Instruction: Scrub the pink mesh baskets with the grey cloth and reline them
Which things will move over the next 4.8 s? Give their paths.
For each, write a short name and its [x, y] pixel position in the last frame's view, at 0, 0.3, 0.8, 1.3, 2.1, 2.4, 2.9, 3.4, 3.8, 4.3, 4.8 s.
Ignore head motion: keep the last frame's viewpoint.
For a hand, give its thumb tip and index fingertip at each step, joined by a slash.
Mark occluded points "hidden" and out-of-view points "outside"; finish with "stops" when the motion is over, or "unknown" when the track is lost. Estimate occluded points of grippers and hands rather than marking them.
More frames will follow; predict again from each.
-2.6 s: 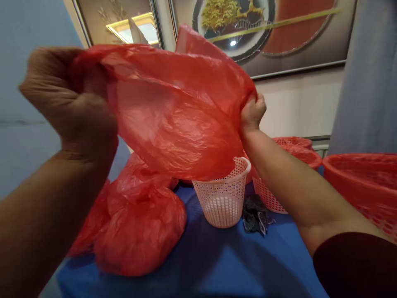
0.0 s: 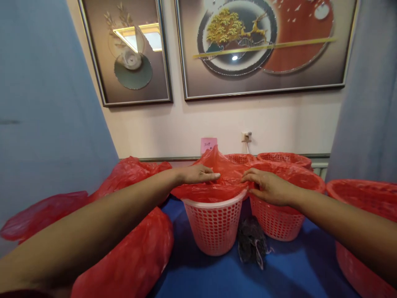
red plastic bag liner: [214, 178] [215, 177] [214, 183] [213, 183] [204, 186] [207, 184] [206, 183] [203, 186] stops
pink mesh basket: [213, 219] [213, 219] [213, 219] [215, 219] [206, 225] [204, 225] [206, 219] [203, 223] stops
left hand: [220, 180]/[215, 186] [199, 199]/[201, 199] [190, 227]/[197, 221] [201, 210]/[203, 207] [194, 212]/[195, 191] [185, 190]/[188, 184] [180, 199]/[181, 193] [175, 193]/[169, 193] [168, 198]/[168, 195] [165, 195]/[165, 203] [170, 203]/[170, 200]
right hand: [251, 189]/[241, 186] [251, 197]/[245, 195] [253, 213]/[244, 206] [253, 198]/[247, 190] [232, 212]/[225, 196] [208, 214]/[201, 208] [224, 211]/[214, 197] [220, 214]/[214, 205] [224, 212]/[223, 201] [237, 205]/[236, 199] [223, 224]/[214, 220]

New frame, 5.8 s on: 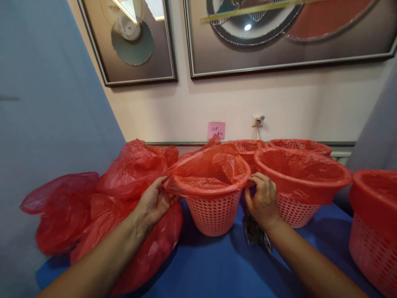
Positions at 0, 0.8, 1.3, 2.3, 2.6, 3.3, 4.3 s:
red plastic bag liner: [211, 170] [212, 170] [209, 171] [209, 174] [209, 177] [210, 178] [211, 182]
pink mesh basket: [213, 205] [213, 205] [207, 209] [208, 212] [208, 212] [208, 212] [206, 215]
left hand: [169, 180]/[174, 177] [174, 182]/[175, 178] [171, 178]/[165, 182] [171, 176]/[169, 175] [173, 181]/[174, 181] [178, 187]/[178, 184] [178, 181]/[189, 181]
right hand: [248, 185]/[249, 179] [251, 189]/[247, 178] [203, 198]/[214, 197] [224, 204]/[217, 205] [230, 200]/[225, 199] [222, 211]/[219, 198] [213, 210]/[207, 202]

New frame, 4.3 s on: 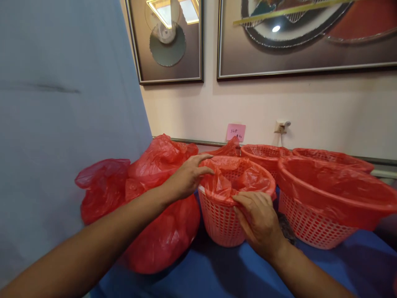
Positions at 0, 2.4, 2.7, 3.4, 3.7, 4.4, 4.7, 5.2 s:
red plastic bag liner: [237, 180] [238, 178] [238, 175] [232, 177] [231, 178] [229, 179] [234, 177] [229, 174]
pink mesh basket: [230, 212] [232, 209] [232, 207] [230, 205] [230, 205] [229, 206] [230, 206] [227, 204]
left hand: [203, 174]/[214, 176] [194, 177]/[192, 173] [222, 204]/[216, 204] [210, 191]/[205, 186] [215, 161]/[215, 158] [190, 167]/[197, 170] [198, 186]/[194, 171] [204, 186]/[214, 184]
right hand: [238, 208]/[234, 199] [237, 215]/[226, 202] [240, 210]/[232, 194] [237, 194]/[245, 202] [241, 195]/[249, 203] [241, 202]/[249, 208] [242, 201]/[245, 200] [257, 193]/[256, 176]

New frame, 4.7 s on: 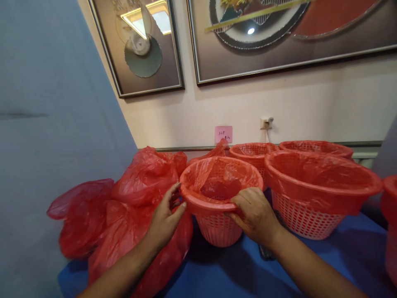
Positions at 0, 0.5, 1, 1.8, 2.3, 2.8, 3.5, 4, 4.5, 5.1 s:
red plastic bag liner: [221, 184] [216, 181] [214, 183] [213, 184] [213, 182] [217, 174] stops
pink mesh basket: [221, 214] [217, 212] [216, 216] [217, 217] [216, 214] [219, 199] [219, 199] [219, 199] [219, 199] [221, 210]
grey cloth: [266, 252] [266, 252] [266, 252] [266, 252] [266, 252] [266, 252] [266, 252] [266, 252] [266, 252] [264, 241]
lined pink mesh basket: [315, 195] [315, 195] [315, 195] [315, 195] [315, 195] [315, 195] [324, 178] [349, 184] [347, 193] [347, 193]
lined pink mesh basket: [391, 225] [391, 225] [391, 225] [391, 225] [391, 225] [391, 225] outside hidden outside outside
left hand: [183, 199]/[180, 183] [190, 199]/[201, 194] [174, 186]/[181, 182] [197, 218]/[202, 207] [196, 216]/[197, 198] [254, 254]/[267, 242] [316, 176]/[309, 176] [343, 178]/[335, 176] [292, 207]/[295, 185] [218, 200]/[212, 205]
right hand: [229, 209]/[232, 207] [243, 198]/[240, 181] [246, 200]/[243, 181] [229, 196]/[232, 194] [248, 194]/[244, 174] outside unknown

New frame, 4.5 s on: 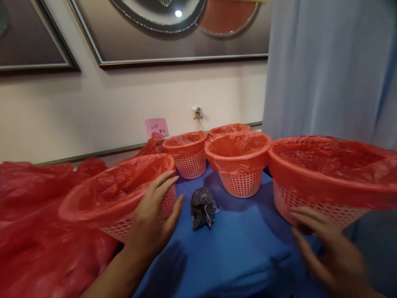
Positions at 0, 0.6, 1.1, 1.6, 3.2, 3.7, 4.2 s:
red plastic bag liner: [121, 187] [125, 187] [168, 171] [166, 175] stops
pink mesh basket: [133, 211] [139, 220] [177, 202] stops
grey cloth: [203, 208] [187, 228] [163, 271] [167, 269] [149, 276] stops
left hand: [181, 196]/[180, 177] [117, 215]/[115, 223] [162, 192]/[158, 198] [162, 201]/[162, 186] [112, 226]/[11, 225] [120, 187]/[77, 172] [124, 189]/[89, 174]
right hand: [279, 236]/[273, 218] [200, 240]/[188, 228] [184, 284]/[162, 261] [184, 285]/[167, 254] [200, 198]/[212, 172] [204, 164]/[220, 136] [205, 167]/[219, 140]

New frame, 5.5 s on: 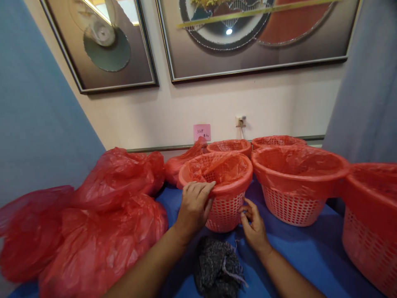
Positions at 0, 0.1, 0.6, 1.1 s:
red plastic bag liner: [216, 172] [212, 172] [206, 175] [206, 172]
pink mesh basket: [221, 202] [218, 202] [210, 206] [206, 206]
left hand: [210, 196]/[216, 183] [208, 195]/[214, 185] [198, 183]/[201, 185] [209, 164]/[203, 173]
right hand: [242, 213]/[244, 199] [239, 216]/[241, 199] [238, 219]/[236, 205] [214, 207]/[213, 187]

